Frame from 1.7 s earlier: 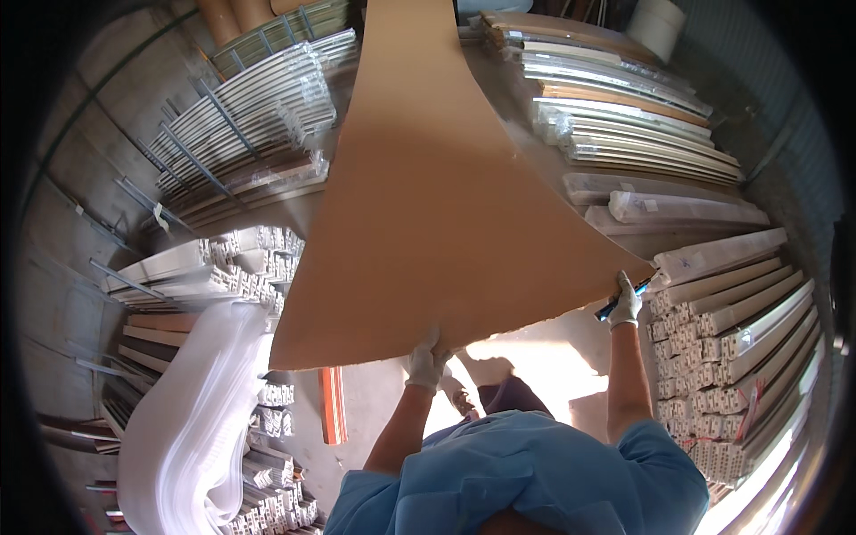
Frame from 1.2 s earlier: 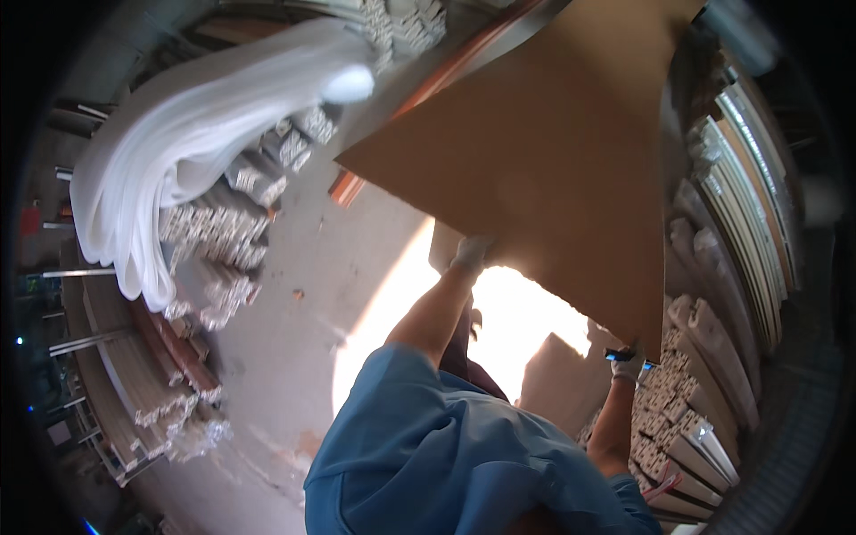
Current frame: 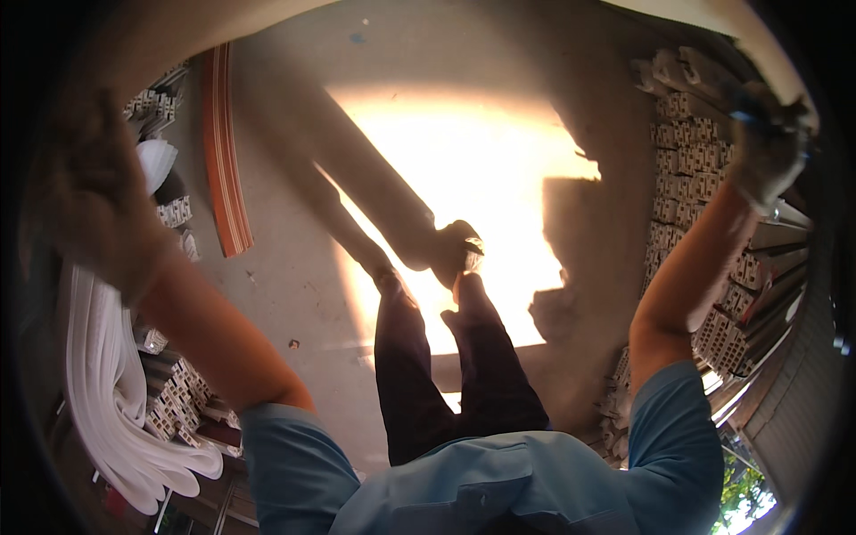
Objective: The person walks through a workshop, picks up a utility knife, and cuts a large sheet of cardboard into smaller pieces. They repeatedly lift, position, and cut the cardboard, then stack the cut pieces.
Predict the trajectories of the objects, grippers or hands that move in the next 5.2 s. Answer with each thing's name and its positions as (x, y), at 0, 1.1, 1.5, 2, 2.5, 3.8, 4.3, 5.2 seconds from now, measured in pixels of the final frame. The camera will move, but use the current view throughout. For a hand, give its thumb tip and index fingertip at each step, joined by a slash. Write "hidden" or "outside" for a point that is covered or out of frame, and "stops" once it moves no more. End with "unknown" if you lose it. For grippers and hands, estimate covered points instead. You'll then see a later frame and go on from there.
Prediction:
large brown cardboard sheet: (160, 33) (371, 108) (380, 110) (409, 86) (390, 67) (372, 104) (394, 105) (393, 85)
blue utility knife: (769, 127) (530, 179) (535, 185) (515, 187) (516, 192) (531, 186) (520, 192) (514, 192)
left hand: (135, 112)/(138, 109) (330, 193)/(331, 193) (340, 198)/(340, 200) (316, 191)/(319, 191) (319, 197)/(322, 198) (330, 199)/(330, 200) (325, 202)/(328, 200) (312, 207)/(314, 204)
right hand: (780, 109)/(773, 91) (522, 163)/(524, 165) (527, 167)/(527, 168) (511, 162)/(510, 164) (512, 172)/(512, 175) (522, 171)/(521, 174) (513, 174)/(515, 176) (506, 173)/(509, 176)

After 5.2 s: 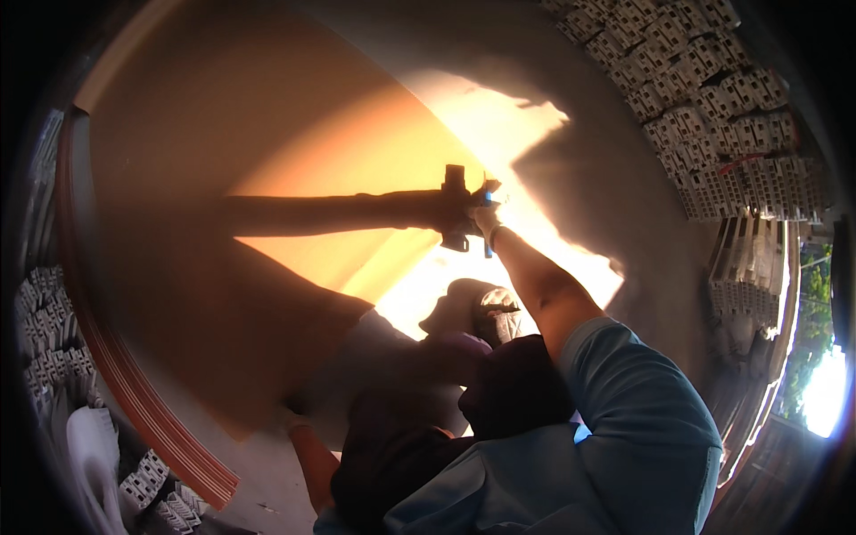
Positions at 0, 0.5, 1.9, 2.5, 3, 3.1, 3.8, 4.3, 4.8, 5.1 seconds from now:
large brown cardboard sheet: (254, 201) (267, 214) (209, 79) stops
blue utility knife: (488, 219) (525, 225) (820, 304) (674, 23) hidden outside hidden hidden hidden hidden
left hand: (278, 400)/(280, 393) (285, 396)/(294, 397) outside outside unknown
right hand: (461, 205)/(467, 206) (503, 214)/(513, 221) (812, 336)/(800, 325) (652, 19)/(655, 36) unknown

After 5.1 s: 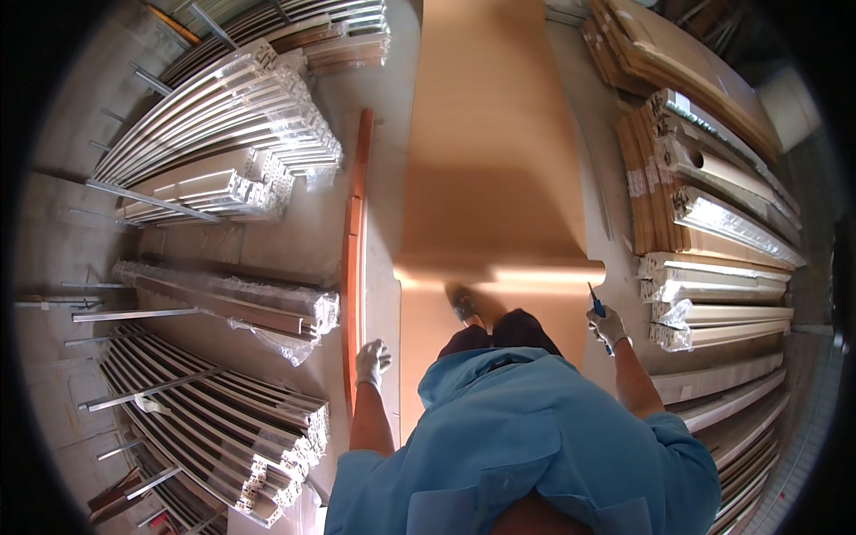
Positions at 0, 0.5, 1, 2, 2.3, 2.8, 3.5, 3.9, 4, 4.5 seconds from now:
blue utility knife: (599, 312) (600, 294) (593, 256) (596, 160) (594, 148) (583, 133) (565, 128) (600, 158) (598, 162) (606, 175)
left hand: (379, 342)/(380, 343) (381, 338)/(384, 342) (391, 325)/(392, 329) (390, 217)/(392, 223) (397, 197)/(399, 203) (404, 212)/(406, 217) (475, 144)/(476, 149) (425, 179)/(421, 181) (433, 168)/(428, 171) (497, 135)/(498, 133)
right hand: (588, 313)/(592, 316) (588, 294)/(592, 297) (582, 258)/(586, 260) (584, 159)/(587, 163) (583, 150)/(588, 153) (573, 134)/(578, 137) (567, 131)/(568, 135) (592, 157)/(593, 164) (591, 161)/(595, 165) (599, 176)/(608, 176)

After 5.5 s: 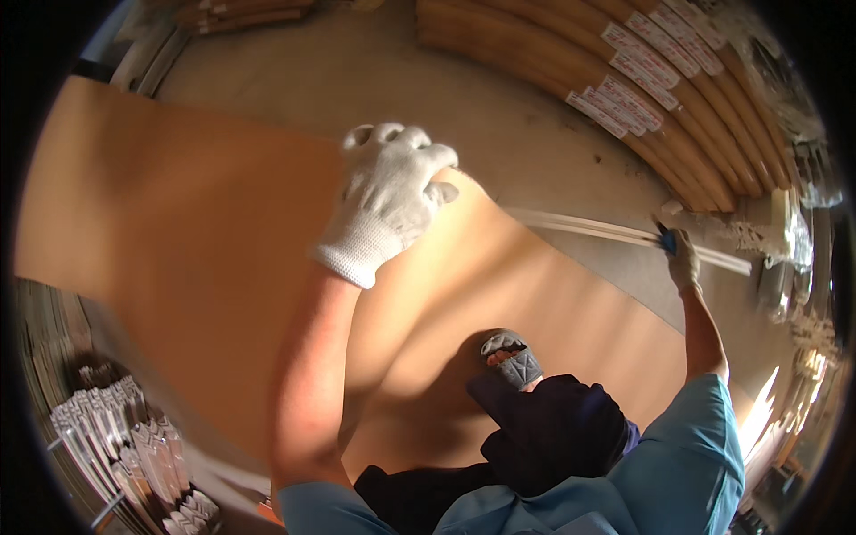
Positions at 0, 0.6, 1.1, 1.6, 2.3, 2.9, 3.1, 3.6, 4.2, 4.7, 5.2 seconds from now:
large brown cardboard sheet: (308, 288) (290, 265) (306, 284) (306, 284) (297, 392) (301, 376) (297, 377) (294, 379) (277, 353) (296, 395) (315, 398)
blue utility knife: (666, 239) (529, 209) (553, 187) (524, 171) (511, 166) (497, 112) (506, 107) (499, 131) (486, 155) (510, 156) (521, 159)
thin white trim strip: (615, 233) (607, 171) (556, 181) hidden hidden hidden hidden hidden hidden hidden hidden
left hand: (445, 182)/(441, 166) (433, 186)/(436, 159) (231, 363)/(207, 344) (325, 510)/(314, 510) (306, 483)/(298, 483) (288, 481)/(288, 477) (281, 487)/(284, 483) (284, 488)/(286, 482) (291, 503)/(294, 500) (292, 498)/(295, 491) (291, 501)/(305, 485)
right hand: (669, 252)/(671, 231) (532, 207)/(530, 194) (534, 183)/(544, 177) (511, 158)/(516, 158) (474, 141)/(490, 152) (458, 99)/(464, 101) (467, 100)/(476, 102) (473, 101)/(476, 105) (448, 141)/(459, 140) (480, 136)/(487, 137) (494, 130)/(496, 135)

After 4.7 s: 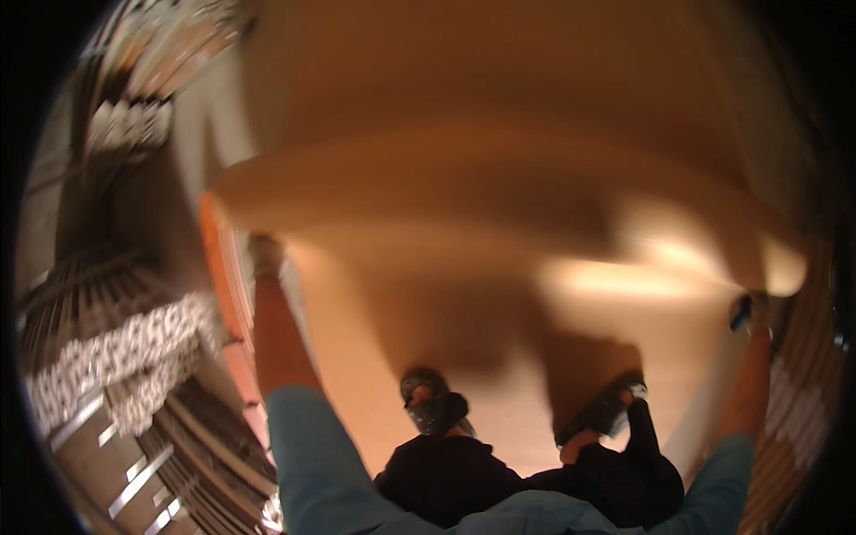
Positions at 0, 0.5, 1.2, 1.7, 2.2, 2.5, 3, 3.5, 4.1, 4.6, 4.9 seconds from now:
large brown cardboard sheet: (502, 187) (488, 209) (479, 219) (483, 228) (573, 201) (599, 183) (700, 263) (693, 255) (686, 247) (527, 202) (370, 247)
blue utility knife: (741, 314) (739, 323) (732, 349) (728, 356) (746, 353) (727, 356) (722, 347) (726, 341) (723, 338) (657, 360) (582, 318)
left hand: (247, 225)/(258, 222) (249, 232)/(278, 230) (266, 269)/(293, 269) (276, 287)/(294, 283) (280, 279)/(279, 273) (276, 283)/(279, 279) (354, 238)/(346, 226) (373, 235)/(366, 223) (342, 247)/(339, 239) (297, 279)/(293, 267) (311, 282)/(303, 277)
right hand: (751, 284)/(751, 290) (757, 296)/(752, 297) (750, 318)/(743, 326) (744, 330)/(737, 337) (742, 339)/(737, 343) (718, 350)/(719, 347) (714, 342)/(723, 337) (718, 334)/(720, 332) (717, 330)/(719, 329) (653, 358)/(655, 344) (584, 327)/(567, 300)

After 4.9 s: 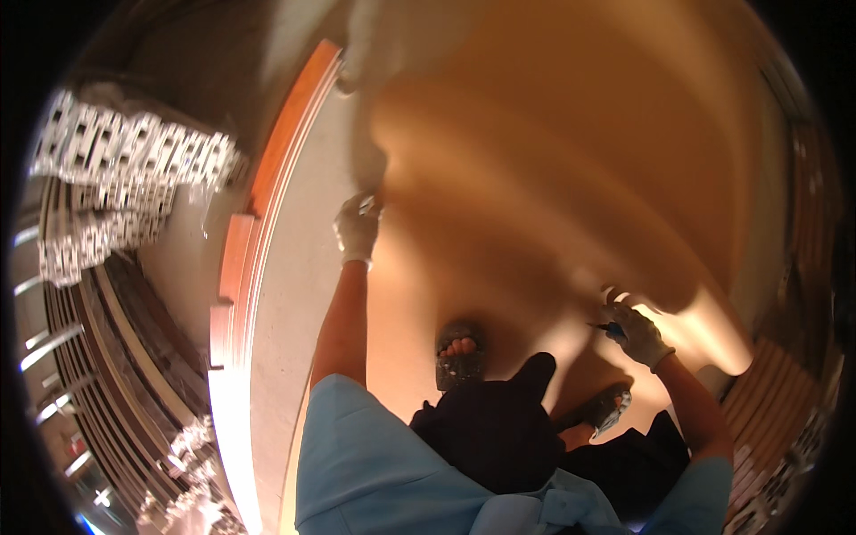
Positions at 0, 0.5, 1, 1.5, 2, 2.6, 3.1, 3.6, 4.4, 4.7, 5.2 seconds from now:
large brown cardboard sheet: (562, 201) (517, 174) (522, 177) (519, 170) (539, 186) (553, 229) (588, 206) (635, 212) (653, 253) (634, 239) (645, 255)
blue utility knife: (613, 329) (608, 318) (540, 259) (406, 218) (428, 231) (571, 314) (554, 305) (592, 324) (700, 404) (722, 398) (716, 393)
left hand: (378, 203)/(368, 195) (386, 220)/(364, 200) (383, 214)/(374, 206) (381, 214)/(373, 205) (381, 211)/(374, 207) (375, 209)/(369, 204) (526, 282)/(536, 260) (534, 278)/(547, 261) (562, 291)/(557, 264) (532, 272)/(539, 257) (528, 324)/(543, 307)
right hand: (611, 337)/(606, 312) (607, 326)/(609, 294) (536, 271)/(533, 251) (415, 224)/(409, 208) (448, 243)/(438, 225) (581, 322)/(567, 300) (567, 321)/(562, 308) (558, 319)/(554, 307) (684, 400)/(681, 383) (715, 399)/(717, 397) (714, 373)/(711, 384)

